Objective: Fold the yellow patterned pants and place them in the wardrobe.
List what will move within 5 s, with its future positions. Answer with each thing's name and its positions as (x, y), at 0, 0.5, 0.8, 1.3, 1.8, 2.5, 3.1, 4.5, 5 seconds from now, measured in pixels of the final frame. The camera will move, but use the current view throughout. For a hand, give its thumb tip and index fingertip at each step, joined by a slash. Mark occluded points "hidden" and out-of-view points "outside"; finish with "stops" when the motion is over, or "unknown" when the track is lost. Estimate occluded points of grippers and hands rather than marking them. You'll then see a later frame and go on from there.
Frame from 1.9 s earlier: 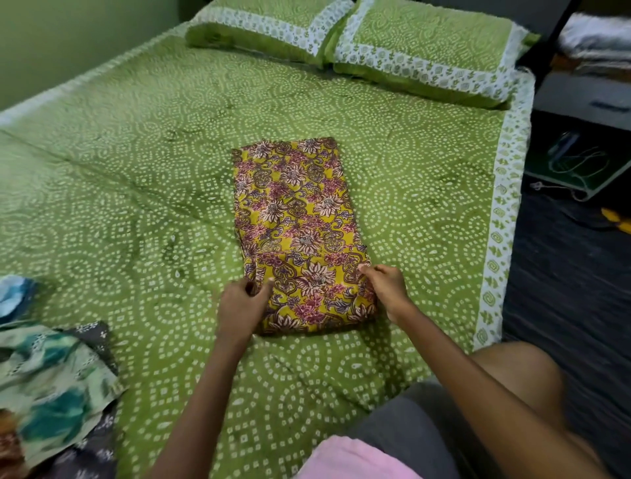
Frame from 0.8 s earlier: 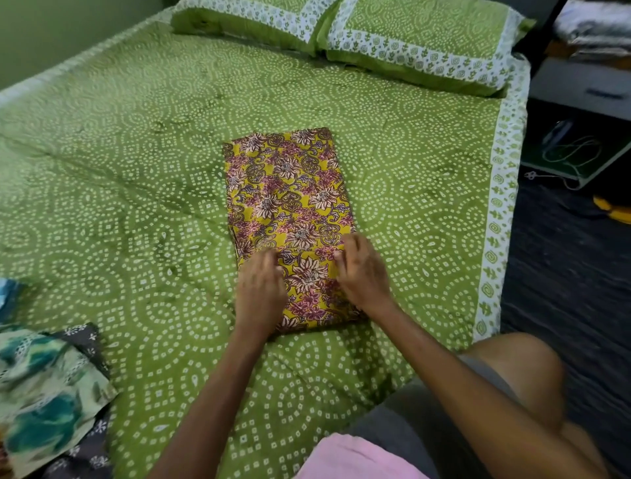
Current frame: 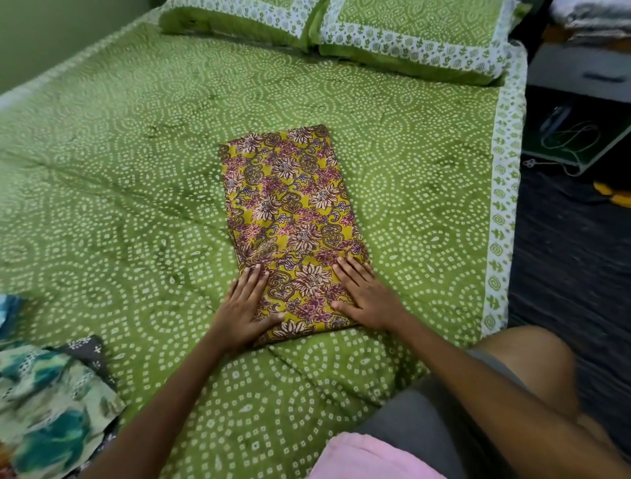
yellow floral patterned pants: (294, 232) (295, 233) (294, 234) (295, 240) (293, 238) (292, 261) stops
left hand: (281, 313)/(265, 270) (256, 315)/(263, 268) (264, 291)/(268, 257) (256, 284)/(258, 275) (253, 281)/(250, 307) (243, 294)/(229, 302) (274, 284)/(270, 253) (235, 337)/(237, 275) (247, 299)/(256, 271)
right hand: (333, 303)/(335, 263) (372, 317)/(354, 273) (367, 279)/(350, 259) (353, 276)/(348, 269) (355, 266)/(369, 280) (349, 267)/(355, 273) (332, 272)/(337, 248) (377, 315)/(366, 254) (359, 279)/(331, 262)

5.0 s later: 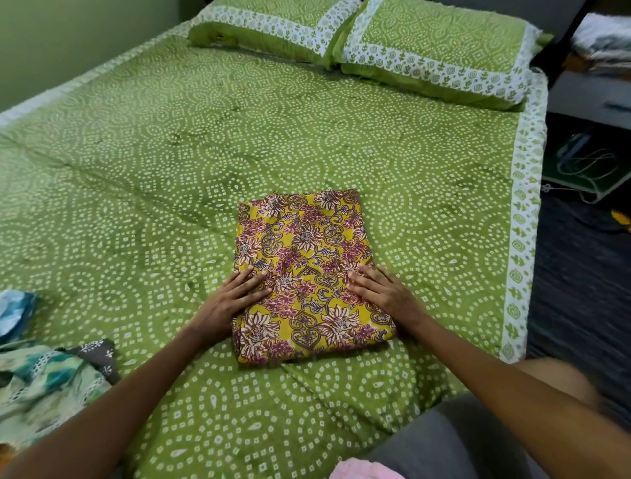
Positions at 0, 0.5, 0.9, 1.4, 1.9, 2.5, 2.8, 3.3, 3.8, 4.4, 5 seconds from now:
yellow floral patterned pants: (307, 277) (316, 280) (311, 272) (309, 269) (312, 268) (312, 269) (311, 271) (313, 271) (313, 268) (495, 267) outside
left hand: (261, 312)/(271, 283) (258, 309)/(260, 315) (260, 262)/(255, 288) (246, 257)/(246, 272) (251, 255)/(245, 263) (314, 258)/(310, 232) (313, 256)/(300, 230) (286, 248)/(254, 232) (282, 244)/(276, 267) (459, 230)/(450, 238) outside
right hand: (374, 297)/(346, 279) (365, 302)/(364, 297) (364, 261)/(373, 258) (373, 248)/(366, 259) (379, 250)/(373, 265) (316, 253)/(320, 232) (328, 245)/(337, 225) (354, 253)/(375, 235) (347, 249)/(358, 260) (533, 262)/(533, 260) outside

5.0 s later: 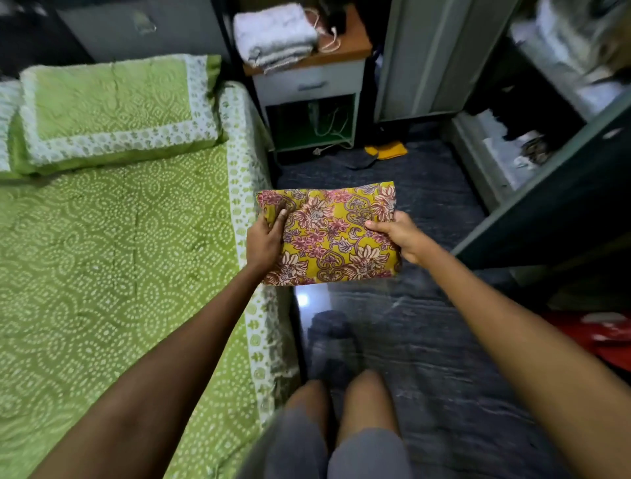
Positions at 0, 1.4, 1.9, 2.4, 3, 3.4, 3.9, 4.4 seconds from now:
yellow floral patterned pants: (329, 235) outside outside outside outside outside outside outside
left hand: (283, 211)/(285, 212) outside outside outside outside outside outside outside
right hand: (365, 225)/(371, 219) outside outside outside outside outside outside outside

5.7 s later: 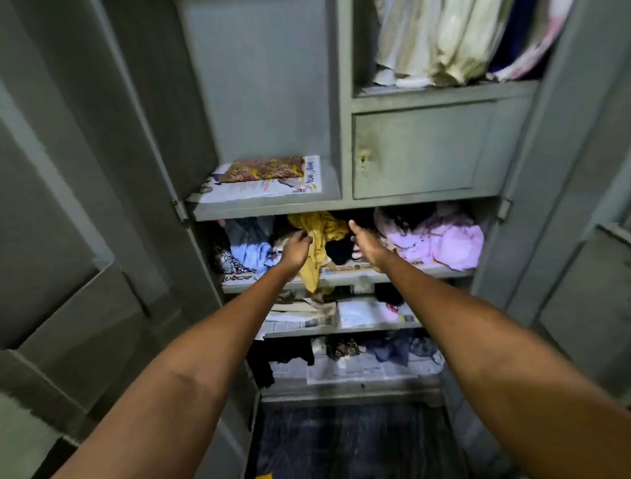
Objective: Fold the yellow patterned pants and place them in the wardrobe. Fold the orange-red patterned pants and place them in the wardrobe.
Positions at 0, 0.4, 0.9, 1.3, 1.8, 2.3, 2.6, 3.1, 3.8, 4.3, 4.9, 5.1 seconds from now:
left hand: (306, 238)/(304, 234) (389, 353)/(393, 352) outside outside unknown
right hand: (345, 219)/(339, 230) (449, 361)/(436, 366) outside unknown

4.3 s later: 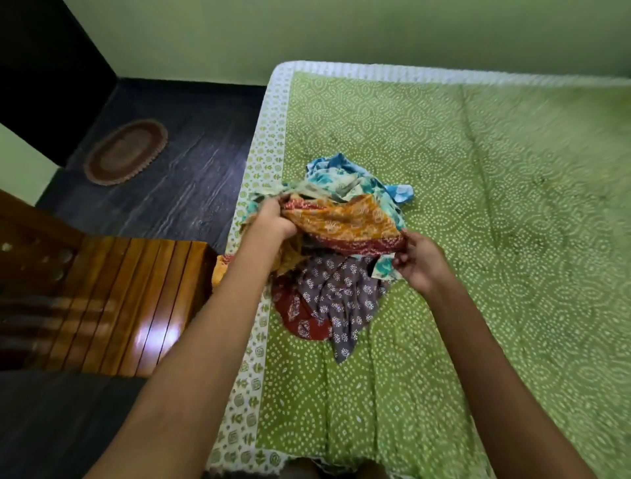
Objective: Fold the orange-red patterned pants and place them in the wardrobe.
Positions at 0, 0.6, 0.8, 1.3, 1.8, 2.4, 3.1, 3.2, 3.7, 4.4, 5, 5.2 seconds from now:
orange-red patterned pants: (330, 225) (334, 181) (340, 204) (343, 223) (351, 278) (328, 247) (311, 189) (316, 180) (309, 207) (316, 216) (341, 146) (360, 141)
left hand: (299, 200)/(301, 197) (318, 92)/(349, 115) (371, 159)/(384, 140) (356, 218)/(356, 190) (349, 254)/(362, 268) (323, 206)/(323, 216) (261, 70)/(269, 90) (253, 39)/(264, 58) (296, 90)/(297, 108) (258, 57)/(268, 97) outside/(201, 22) outside
right hand: (401, 234)/(392, 235) (402, 214)/(420, 177) (337, 250)/(368, 182) (386, 196)/(366, 201) (338, 268)/(372, 227) (394, 214)/(379, 211) (424, 129)/(406, 137) (412, 128)/(397, 135) (405, 127)/(354, 155) (407, 157)/(371, 203) outside/(570, 6) outside/(572, 34)

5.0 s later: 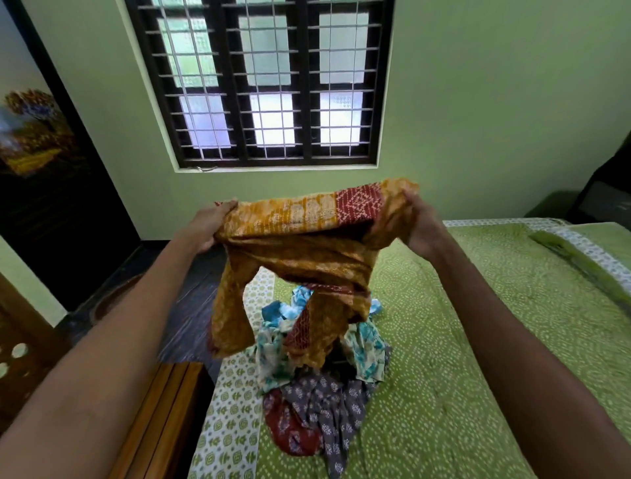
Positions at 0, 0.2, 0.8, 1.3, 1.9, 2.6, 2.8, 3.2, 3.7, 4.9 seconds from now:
orange-red patterned pants: (308, 259) (316, 255) (333, 300) (339, 317) (336, 336) (342, 295) (344, 293) (347, 281) (365, 301) (350, 283)
left hand: (237, 200)/(239, 209) (225, 191)/(235, 197) (242, 209)/(245, 214) (240, 228)/(246, 231) (237, 255)/(242, 250) (244, 207)/(240, 194) (243, 204)/(239, 198) (250, 186)/(245, 181) (264, 179)/(259, 175) (249, 181)/(243, 173)
right hand: (393, 194)/(382, 198) (393, 207)/(380, 206) (431, 205)/(426, 210) (432, 240)/(428, 239) (443, 263)/(441, 250) (466, 217)/(462, 194) (467, 214)/(462, 207) (475, 204)/(474, 213) (469, 209)/(468, 221) (486, 194)/(489, 203)

